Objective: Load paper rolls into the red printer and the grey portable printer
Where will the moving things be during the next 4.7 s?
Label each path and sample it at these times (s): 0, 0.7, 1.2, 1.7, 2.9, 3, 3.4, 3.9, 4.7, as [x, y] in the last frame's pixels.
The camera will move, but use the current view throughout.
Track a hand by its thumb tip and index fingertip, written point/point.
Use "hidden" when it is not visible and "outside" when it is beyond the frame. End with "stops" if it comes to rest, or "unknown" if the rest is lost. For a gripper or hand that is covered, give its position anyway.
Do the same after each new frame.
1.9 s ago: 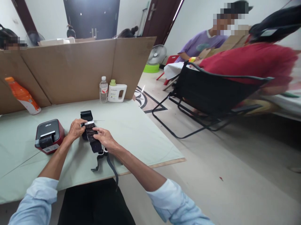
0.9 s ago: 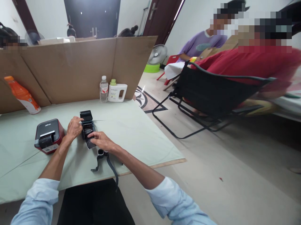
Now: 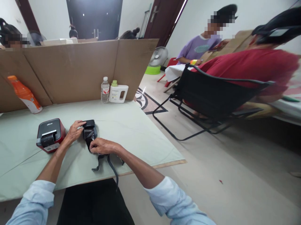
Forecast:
red and black printer: [51, 134] [51, 134] [51, 134] [51, 134] [51, 134] [51, 134] [51, 134] [55, 137] [83, 134]
grey portable printer: [90, 131] [89, 132] [89, 131] [89, 131] [114, 128] [113, 129] [110, 132] stops
left hand: [82, 128]/[86, 123] [83, 135]/[86, 126] [85, 139]/[86, 128] [85, 139]/[86, 127] [107, 137]/[111, 124] [105, 137]/[109, 125] [46, 148]/[29, 133] [60, 148]/[55, 137] [81, 144]/[78, 130]
right hand: [93, 152]/[91, 154] [99, 135]/[93, 125] [98, 137]/[92, 126] [97, 137]/[92, 124] [121, 133]/[118, 124] [121, 132]/[118, 125] [66, 146]/[65, 132] [67, 146]/[62, 132] [92, 142]/[88, 127]

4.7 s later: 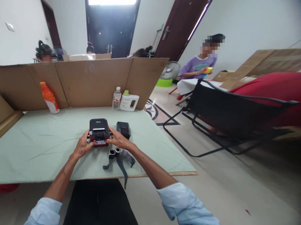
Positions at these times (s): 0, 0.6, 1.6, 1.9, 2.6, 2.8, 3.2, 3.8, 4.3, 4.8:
black paper roll with long tail: hidden hidden [99, 132] [100, 133] [99, 124] [99, 123] [99, 120] [99, 118] [101, 128] [141, 149]
left hand: [95, 142]/[93, 130] [93, 139]/[93, 132] [92, 139]/[93, 132] [94, 136]/[96, 131] [96, 130]/[97, 126] [97, 128]/[98, 126] [98, 128]/[99, 127] [97, 121]/[97, 120] [93, 128]/[94, 129] [134, 142]/[138, 145]
right hand: [106, 141]/[102, 127] [106, 140]/[103, 128] [106, 139]/[103, 129] [105, 138]/[104, 124] [102, 121]/[101, 125] [101, 119]/[101, 122] [101, 114]/[104, 119] [102, 114]/[101, 119] [113, 127]/[111, 131] [156, 161]/[157, 166]

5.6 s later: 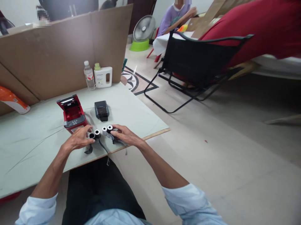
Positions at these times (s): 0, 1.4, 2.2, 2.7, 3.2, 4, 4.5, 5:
red and black printer: [74, 117] [74, 117] [74, 117] [74, 117] [74, 117] [74, 117] [74, 117] [67, 123]
black paper roll with short tail: [92, 136] [80, 141] [72, 121] [72, 121] [69, 119] [73, 124] stops
left hand: [93, 139]/[94, 129] [77, 141]/[78, 133] [68, 121]/[71, 118] [67, 122]/[72, 121] unknown
right hand: [111, 132]/[108, 129] [88, 138]/[77, 136] [79, 119]/[73, 120] [77, 121]/[72, 121] [74, 117]/[71, 117] [77, 125]/[75, 124] [75, 129]/[75, 128] [76, 130]/[75, 128]

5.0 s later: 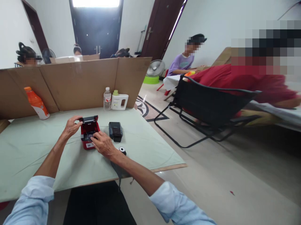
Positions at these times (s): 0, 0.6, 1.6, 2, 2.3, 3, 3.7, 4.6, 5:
left hand: [82, 122]/[83, 118] [85, 144]/[86, 132] [86, 143]/[86, 133] [85, 143]/[84, 131] [87, 143]/[85, 133] [86, 142]/[84, 132] [86, 142]/[84, 128] [87, 143]/[85, 132] [86, 143]/[85, 133]
right hand: [92, 142]/[91, 140] [93, 144]/[92, 138] [96, 143]/[94, 129] [96, 143]/[94, 129] [96, 142]/[94, 131] [91, 141]/[90, 134] [89, 140]/[90, 137] [92, 143]/[91, 131] [93, 143]/[91, 131]

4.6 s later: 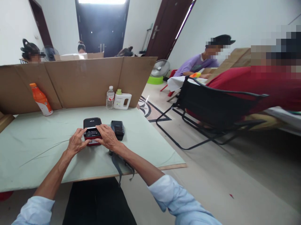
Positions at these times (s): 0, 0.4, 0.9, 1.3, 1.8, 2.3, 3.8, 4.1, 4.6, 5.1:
left hand: [89, 140]/[87, 129] [89, 140]/[87, 130] [89, 140]/[88, 128] [89, 138]/[87, 125] [92, 135]/[94, 137] [92, 132]/[95, 133] [90, 141]/[89, 129] stops
right hand: [94, 140]/[93, 129] [95, 140]/[94, 128] [95, 139]/[94, 128] [92, 139]/[91, 135] [94, 137]/[92, 131] [98, 130]/[94, 128] [94, 136]/[94, 139] [95, 136]/[95, 131] [98, 135]/[99, 126] [98, 135]/[99, 128]

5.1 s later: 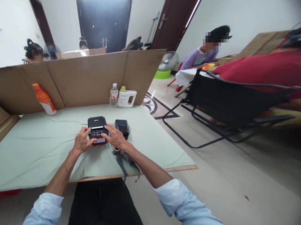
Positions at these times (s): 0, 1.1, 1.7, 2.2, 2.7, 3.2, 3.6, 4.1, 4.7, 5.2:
red and black printer: [97, 130] [97, 131] [60, 133] stops
grey portable printer: [122, 128] [122, 128] [122, 128] [122, 128] [123, 126] [113, 124] [100, 133] stops
left hand: [95, 139]/[92, 129] [95, 140]/[92, 129] [58, 142]/[55, 135] [91, 170]/[92, 159] [108, 140]/[109, 133] [110, 133]/[109, 125] [96, 141]/[95, 132] [95, 142]/[95, 132] [93, 134]/[94, 131] [94, 132]/[94, 130]

